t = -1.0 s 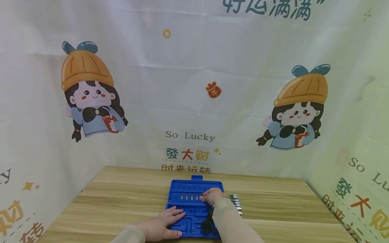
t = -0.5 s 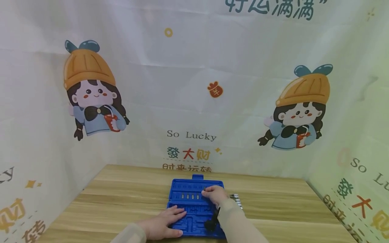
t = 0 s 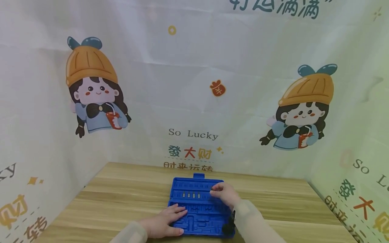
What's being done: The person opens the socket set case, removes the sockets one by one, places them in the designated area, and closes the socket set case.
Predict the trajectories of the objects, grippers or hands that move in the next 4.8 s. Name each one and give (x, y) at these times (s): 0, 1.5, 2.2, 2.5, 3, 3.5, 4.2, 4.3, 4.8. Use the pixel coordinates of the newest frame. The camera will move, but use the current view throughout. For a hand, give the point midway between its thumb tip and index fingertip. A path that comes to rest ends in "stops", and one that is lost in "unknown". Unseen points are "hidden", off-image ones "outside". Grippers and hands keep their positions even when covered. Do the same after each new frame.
small silver bit socket: (211, 191) (238, 213) stops
right hand: (206, 187) (234, 206) (233, 205) (233, 203) (216, 189) (199, 187) (194, 190) stops

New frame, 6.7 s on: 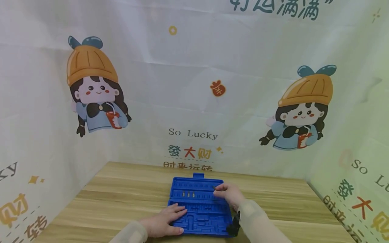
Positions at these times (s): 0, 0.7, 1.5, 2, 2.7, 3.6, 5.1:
small silver bit socket: (216, 190) (229, 197) (240, 213) stops
right hand: (208, 187) (224, 193) (234, 207) (235, 207) (230, 198) (190, 187) (189, 189)

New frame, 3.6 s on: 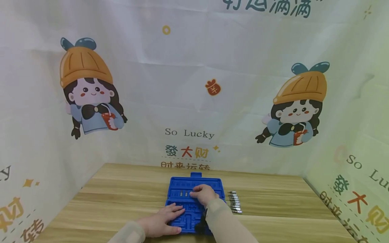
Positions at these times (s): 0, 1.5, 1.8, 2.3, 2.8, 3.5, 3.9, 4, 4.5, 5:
small silver bit socket: (191, 194) (191, 195) (191, 193) (194, 190) (205, 189) (230, 199) (237, 211) (239, 213) stops
right hand: (188, 186) (187, 189) (187, 186) (189, 184) (199, 185) (223, 194) (231, 205) (232, 207) stops

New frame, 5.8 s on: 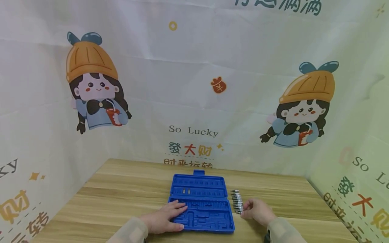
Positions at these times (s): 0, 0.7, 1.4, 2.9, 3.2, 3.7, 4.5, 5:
small silver bit socket: (189, 192) (189, 192) (189, 192) (189, 192) (189, 192) (189, 191) (194, 185) (203, 187)
right hand: (235, 205) (205, 185) (187, 184) (185, 186) (185, 186) (185, 186) (189, 180) (199, 184)

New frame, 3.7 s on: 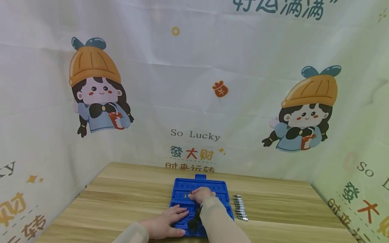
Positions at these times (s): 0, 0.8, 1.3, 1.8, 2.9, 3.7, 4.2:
small silver bit socket: (190, 195) (195, 190) (204, 191) (224, 199) (243, 222) stops
right hand: (186, 190) (191, 184) (201, 188) (219, 195) (237, 214) (218, 199) (193, 186)

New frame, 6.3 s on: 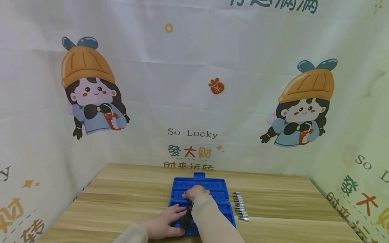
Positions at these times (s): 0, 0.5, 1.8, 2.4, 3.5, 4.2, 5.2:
small silver bit socket: (184, 196) (184, 195) (187, 189) (202, 187) (243, 214) (245, 222) (245, 222)
right hand: (183, 189) (180, 189) (183, 184) (198, 185) (235, 207) (238, 215) (223, 192)

